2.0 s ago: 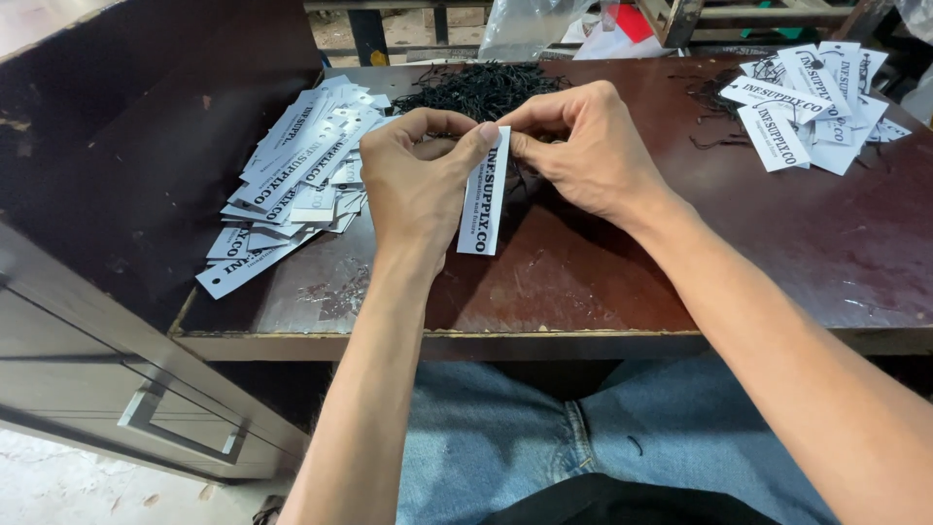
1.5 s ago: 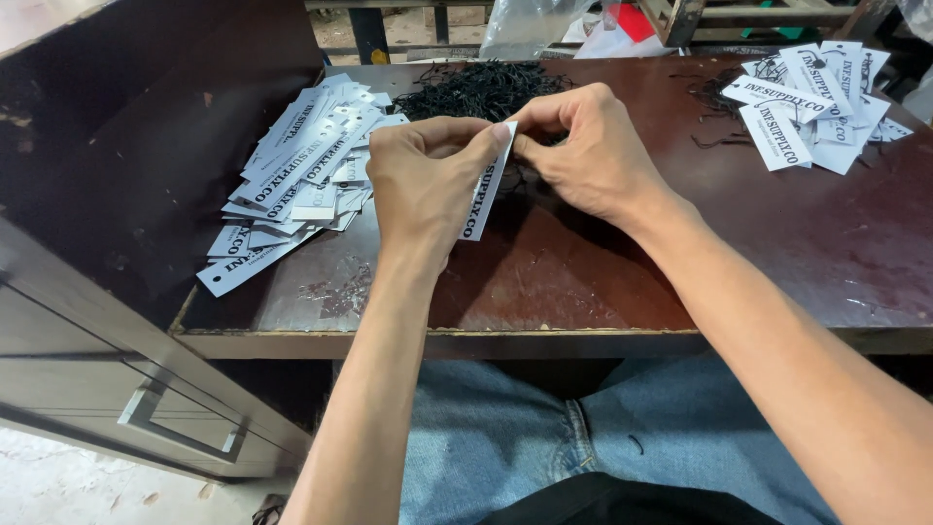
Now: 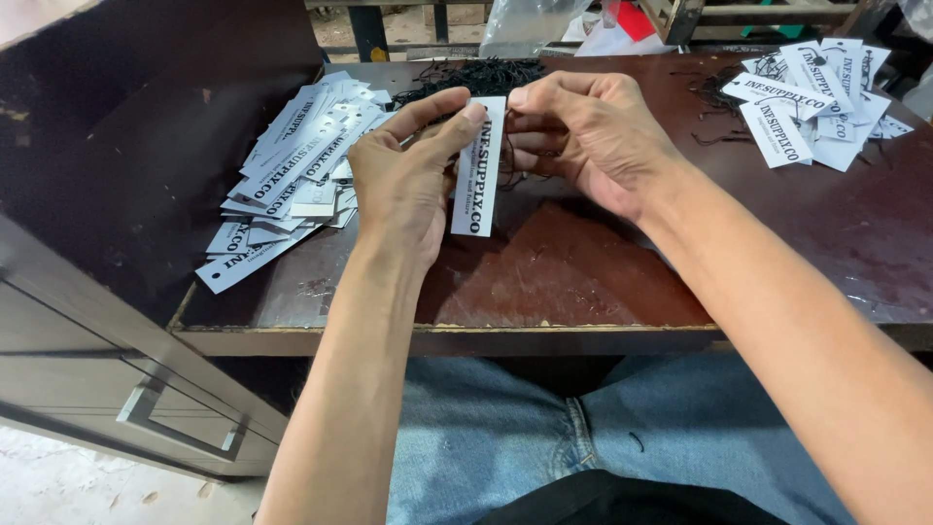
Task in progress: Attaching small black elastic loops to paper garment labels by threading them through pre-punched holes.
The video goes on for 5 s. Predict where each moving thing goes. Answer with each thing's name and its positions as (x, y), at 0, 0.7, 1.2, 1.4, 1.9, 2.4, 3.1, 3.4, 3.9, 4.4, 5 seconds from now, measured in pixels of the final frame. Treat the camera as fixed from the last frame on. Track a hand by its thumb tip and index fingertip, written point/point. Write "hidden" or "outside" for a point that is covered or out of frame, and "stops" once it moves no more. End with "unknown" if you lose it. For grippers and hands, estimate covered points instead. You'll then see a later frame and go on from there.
white printed paper label: (478, 166) (479, 178) (483, 177) (482, 179) (490, 177) (492, 175) (481, 183) (482, 191) (479, 184) (495, 155) (467, 128)
black elastic loop string: hidden hidden hidden hidden hidden hidden (499, 168) (492, 128) (496, 109) (491, 103) (486, 80)
left hand: (487, 112)/(470, 95) (496, 118)/(475, 107) (491, 116)/(479, 113) (492, 117)/(481, 114) (493, 113)/(478, 109) (488, 111)/(460, 122) (482, 112)/(486, 136) (479, 109)/(487, 125) (475, 115)/(486, 111) (458, 110)/(456, 107) (425, 106)/(419, 98)
right hand: (508, 96)/(516, 112) (495, 137)/(498, 138) (489, 121)/(494, 129) (496, 116)/(492, 122) (489, 120)/(491, 127) (490, 120)/(492, 130) (489, 110)/(488, 141) (486, 132)/(485, 130) (489, 124)/(497, 118) (516, 91)/(521, 87) (560, 49)/(560, 52)

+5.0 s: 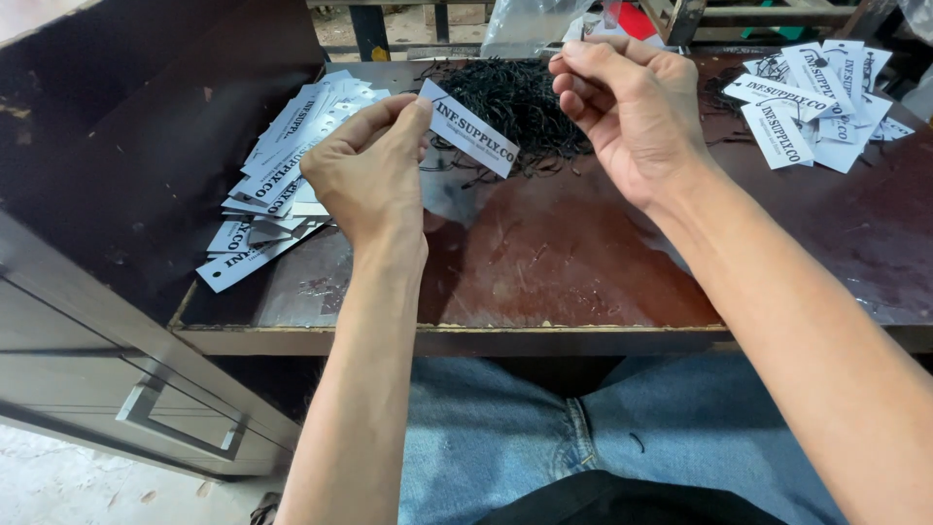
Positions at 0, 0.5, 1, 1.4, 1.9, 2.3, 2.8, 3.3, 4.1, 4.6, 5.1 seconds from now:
white printed paper label: (469, 128) (440, 127) (427, 124) (475, 112) (520, 69) (737, 63) (749, 112) (749, 110) (744, 126) stops
left hand: (427, 105)/(422, 97) (395, 106)/(394, 100) (375, 108)/(374, 107) (429, 84)/(425, 82) (406, 84)/(410, 91) (408, 98)/(415, 102) (403, 101)/(408, 101) (405, 102)/(410, 101) (423, 113)/(432, 114) (474, 118)/(487, 123) (467, 115)/(462, 107)
right hand: (563, 49)/(563, 53) (572, 56)/(580, 59) (575, 69)/(590, 71) (505, 108)/(503, 116) (568, 101)/(561, 106) (755, 93)/(755, 104) (779, 138)/(768, 138) (772, 131)/(761, 134) (557, 115)/(559, 121) (495, 100)/(492, 97) (468, 166)/(457, 161)

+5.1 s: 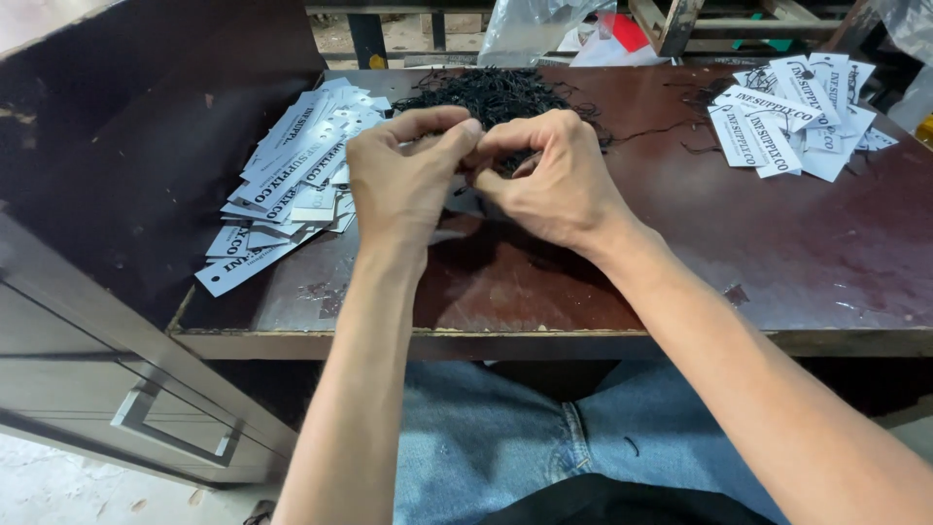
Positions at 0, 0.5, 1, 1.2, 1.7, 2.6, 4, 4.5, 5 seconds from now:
white printed paper label: hidden hidden hidden hidden hidden hidden (436, 156) (466, 182) (451, 176)
black elastic loop string: (469, 175) (455, 170) (422, 198) (439, 198) (515, 196) (505, 204) (496, 211) (502, 203) (506, 201)
left hand: (464, 123)/(460, 115) (431, 132)/(418, 118) (416, 134)/(402, 124) (432, 128)/(425, 119) (513, 137)/(530, 133) (345, 142)/(319, 114) (463, 92)/(455, 110) (488, 119)/(481, 135) (465, 111)/(451, 132)
right hand: (465, 173)/(455, 168) (482, 162)/(466, 152) (527, 124)/(540, 121) (484, 147)/(487, 151) (491, 113)/(487, 138) (513, 106)/(510, 97) (492, 121)/(491, 119) (479, 132)/(478, 134) (483, 129)/(483, 130)

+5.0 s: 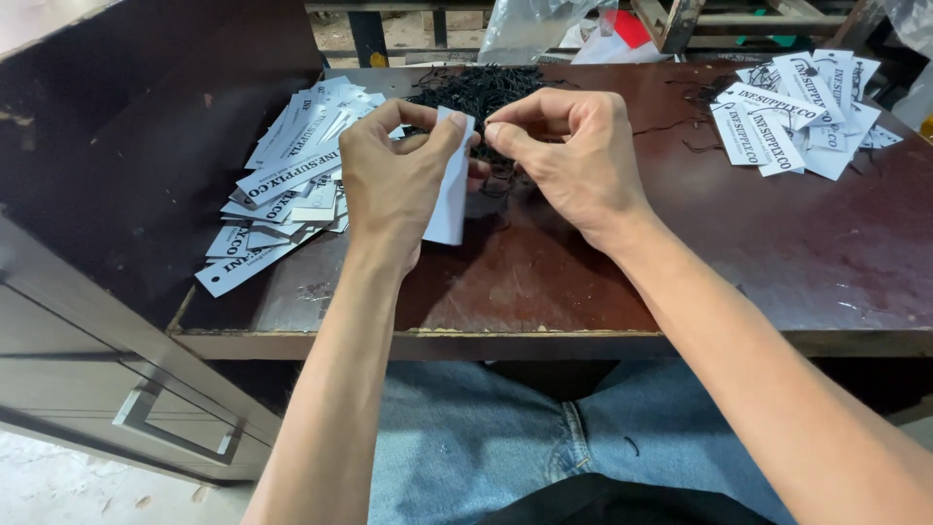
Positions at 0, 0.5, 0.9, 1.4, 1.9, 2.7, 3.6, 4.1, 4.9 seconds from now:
white printed paper label: (450, 176) (462, 184) (459, 171) (467, 178) (459, 177) (459, 152) (491, 118) (532, 91) (767, 76)
black elastic loop string: (506, 201) (505, 195) (502, 192) (503, 190) (491, 184) (459, 98) (482, 64) (539, 46) hidden
left hand: (464, 111)/(451, 132) (498, 125)/(494, 129) (479, 105)/(487, 122) (491, 121)/(484, 120) (472, 119)/(474, 125) (447, 103)/(450, 111) (317, 82)/(325, 100) (349, 108)/(357, 120) (380, 108)/(386, 128)
right hand: (483, 129)/(482, 130) (488, 129)/(487, 136) (476, 131)/(478, 128) (481, 127)/(481, 131) (488, 96)/(471, 151) (440, 182)/(465, 206) (474, 147)/(492, 160) (513, 120)/(512, 122) (738, 101)/(777, 103)

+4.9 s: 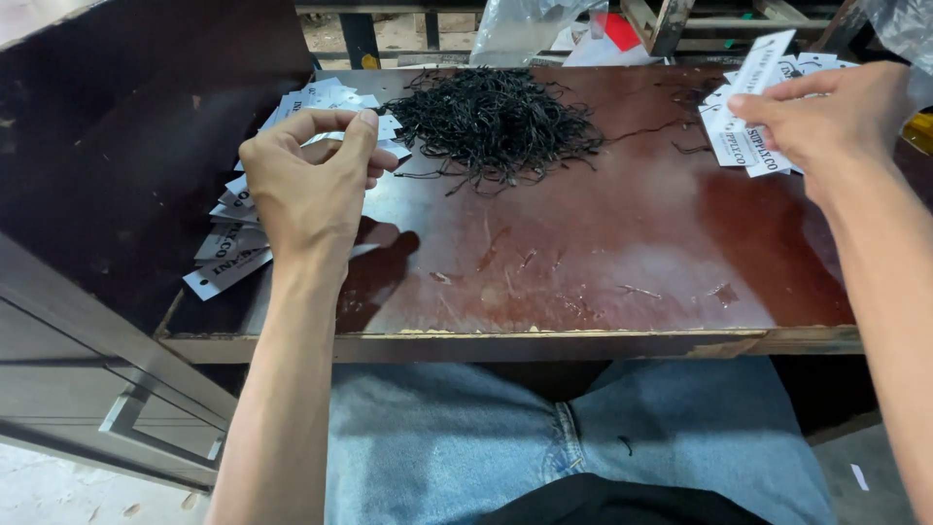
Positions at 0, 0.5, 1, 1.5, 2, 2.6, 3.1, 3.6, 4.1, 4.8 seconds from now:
white printed paper label: (754, 79) (756, 98) (758, 121) stops
black elastic loop string: hidden hidden (457, 176) (468, 170) (473, 176) hidden hidden (408, 163) (423, 171) (423, 171)
left hand: (371, 110)/(377, 130) (394, 126)/(403, 157) (438, 169)/(441, 177) (438, 159)/(445, 163) (481, 178)/(488, 181) (429, 163)/(421, 185) (409, 146)/(412, 161) (421, 163)/(415, 157) (408, 132)/(401, 145) (314, 162)/(317, 138)
right hand: (726, 103)/(764, 105) (619, 111)/(634, 108) (469, 172)/(460, 180) (507, 157)/(487, 148) (465, 147)/(467, 137) (543, 96)/(555, 74) (510, 132)/(486, 124) (423, 180)/(402, 166) (435, 158)/(425, 166) (440, 160)/(427, 160)

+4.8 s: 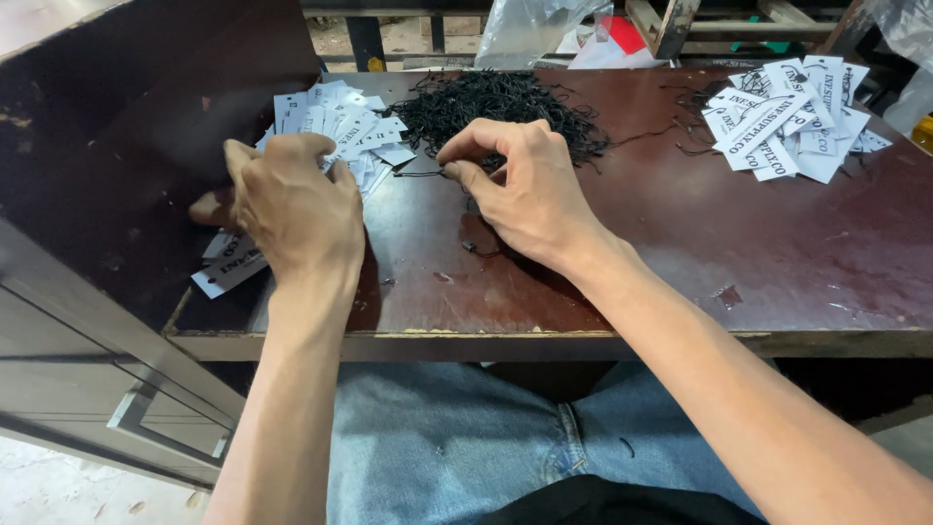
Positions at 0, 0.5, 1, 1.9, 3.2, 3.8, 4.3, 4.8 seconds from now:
white printed paper label: hidden (405, 174) (417, 172) (414, 191) (413, 205) (464, 196) (466, 211) (457, 178)
black elastic loop string: (429, 174) (434, 173) (436, 168) (445, 161) (434, 164) (431, 157) (442, 162) (438, 206)
left hand: (321, 165)/(324, 141) (390, 148)/(399, 145) (399, 163)/(407, 164) (429, 152)/(437, 148) (426, 157)/(429, 156) (415, 149)/(427, 150) (438, 156)/(439, 166) (451, 162)/(437, 154)
right hand: (445, 163)/(432, 163) (442, 153)/(438, 155) (439, 155)/(440, 158) (443, 148)/(449, 155) (433, 148)/(437, 164) (439, 163)/(431, 155) (426, 172)/(435, 159) (434, 156)/(442, 162)

